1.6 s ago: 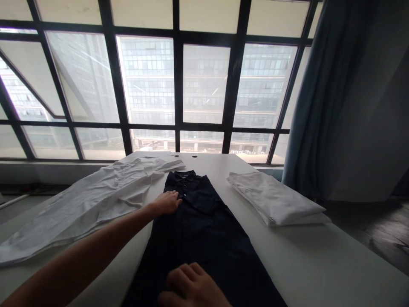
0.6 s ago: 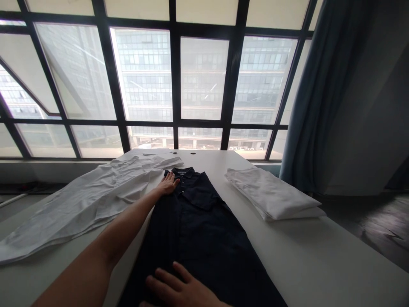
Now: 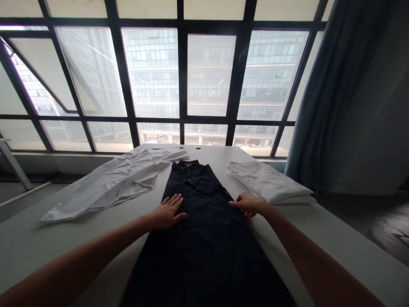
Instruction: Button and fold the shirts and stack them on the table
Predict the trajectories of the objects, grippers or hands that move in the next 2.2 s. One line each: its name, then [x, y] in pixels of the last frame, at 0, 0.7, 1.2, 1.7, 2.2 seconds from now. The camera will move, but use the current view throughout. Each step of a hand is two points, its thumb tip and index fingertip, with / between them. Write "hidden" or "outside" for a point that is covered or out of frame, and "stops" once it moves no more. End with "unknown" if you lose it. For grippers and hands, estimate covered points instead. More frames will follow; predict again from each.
navy blue shirt: [203, 220] [187, 220] stops
left hand: [185, 215]/[185, 199] [185, 223]/[186, 204] [184, 222]/[185, 205] [172, 265]/[182, 247] [178, 284]/[178, 272]
right hand: [228, 204]/[236, 206] [199, 212]/[201, 195] [184, 226]/[184, 209] [189, 254]/[184, 245] [187, 265]/[186, 235]

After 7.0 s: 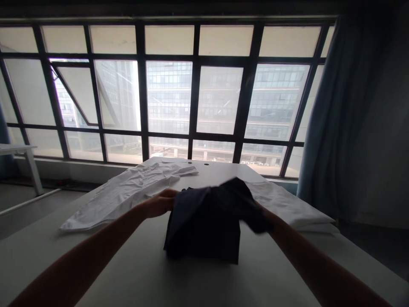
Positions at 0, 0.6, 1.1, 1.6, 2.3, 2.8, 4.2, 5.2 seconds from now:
navy blue shirt: [206, 220] [200, 225] [198, 226] [198, 224] [197, 217] [201, 236] [200, 234] [212, 236]
left hand: [181, 205]/[179, 212] [188, 190]/[185, 193] [184, 188]/[183, 193] [186, 186]/[185, 186] [199, 240]/[197, 222] [183, 196]/[179, 194] [187, 205]/[182, 198] [194, 225]/[196, 219]
right hand: [227, 193]/[225, 208] [213, 194]/[214, 197] [213, 195]/[216, 195] [215, 198]/[219, 192] [201, 241]/[206, 223] [210, 205]/[214, 200] [204, 205]/[210, 198] [219, 205]/[221, 207]

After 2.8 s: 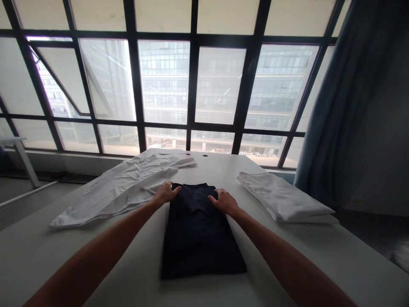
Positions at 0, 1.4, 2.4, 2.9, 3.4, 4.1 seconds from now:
navy blue shirt: [199, 229] [199, 226] [210, 228] [249, 199] [259, 198] [280, 198]
left hand: [181, 189]/[177, 187] [185, 198]/[180, 190] [193, 219]/[194, 212] [193, 223]/[192, 218] [193, 224]/[192, 217] [170, 188]/[168, 184]
right hand: [209, 197]/[214, 192] [203, 197]/[209, 190] [218, 197]/[220, 199] [241, 165]/[245, 164] unknown

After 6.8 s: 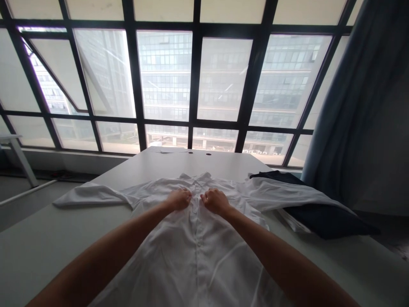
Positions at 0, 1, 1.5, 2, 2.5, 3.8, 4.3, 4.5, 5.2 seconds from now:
white long-sleeved shirt: [197, 239] [198, 233] [197, 239] [197, 240] [198, 240] [203, 250] stops
left hand: [192, 198]/[192, 197] [196, 192]/[193, 196] [196, 190]/[195, 196] [194, 190]/[192, 196] [195, 190]/[195, 191] [197, 213]/[196, 216] [203, 210]/[196, 216] [200, 211]/[196, 217] [207, 206]/[194, 216]
right hand: [200, 195]/[204, 200] [198, 193]/[196, 193] [196, 194]/[192, 196] [195, 192]/[193, 194] [199, 190]/[197, 195] [200, 212]/[202, 217] [201, 211]/[201, 215] [202, 213]/[201, 214] [203, 212]/[198, 212]

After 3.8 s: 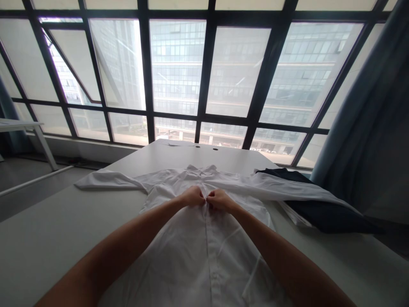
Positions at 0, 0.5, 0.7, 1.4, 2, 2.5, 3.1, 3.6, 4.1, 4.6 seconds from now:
left hand: [203, 201]/[202, 204] [209, 198]/[202, 203] [206, 199]/[202, 204] [213, 195]/[200, 203] [205, 198]/[200, 203] [202, 197]/[199, 189] [194, 188]/[191, 180] [144, 173]/[136, 176] [153, 155]/[153, 156] [172, 188]/[176, 184]
right hand: [206, 200]/[208, 205] [207, 199]/[206, 203] [208, 201]/[207, 202] [209, 200]/[204, 200] [206, 197]/[206, 201] [208, 197]/[208, 196] [212, 190]/[219, 182] [224, 211]/[227, 210] [227, 217]/[231, 218] [247, 245]/[245, 246]

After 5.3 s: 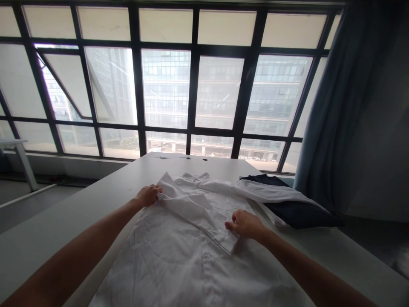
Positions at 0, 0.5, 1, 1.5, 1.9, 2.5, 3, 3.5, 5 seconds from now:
white long-sleeved shirt: [197, 237] [198, 242] [200, 230] [199, 224] [200, 234] [201, 236] [204, 226] [204, 226] [206, 238]
left hand: [156, 196]/[161, 195] [152, 198]/[164, 192] [178, 190]/[179, 188] [181, 186]/[180, 183] [196, 239]/[198, 229] [198, 233]/[195, 234] [185, 191]/[183, 185] [182, 188]/[177, 181] [173, 200]/[172, 193]
right hand: [228, 224]/[233, 223] [258, 273]/[257, 256] [228, 245]/[221, 227] [220, 264]/[211, 229] [229, 231]/[229, 231] [227, 231]/[224, 228] [217, 273]/[203, 239] [223, 285]/[204, 245] [270, 187]/[273, 189]

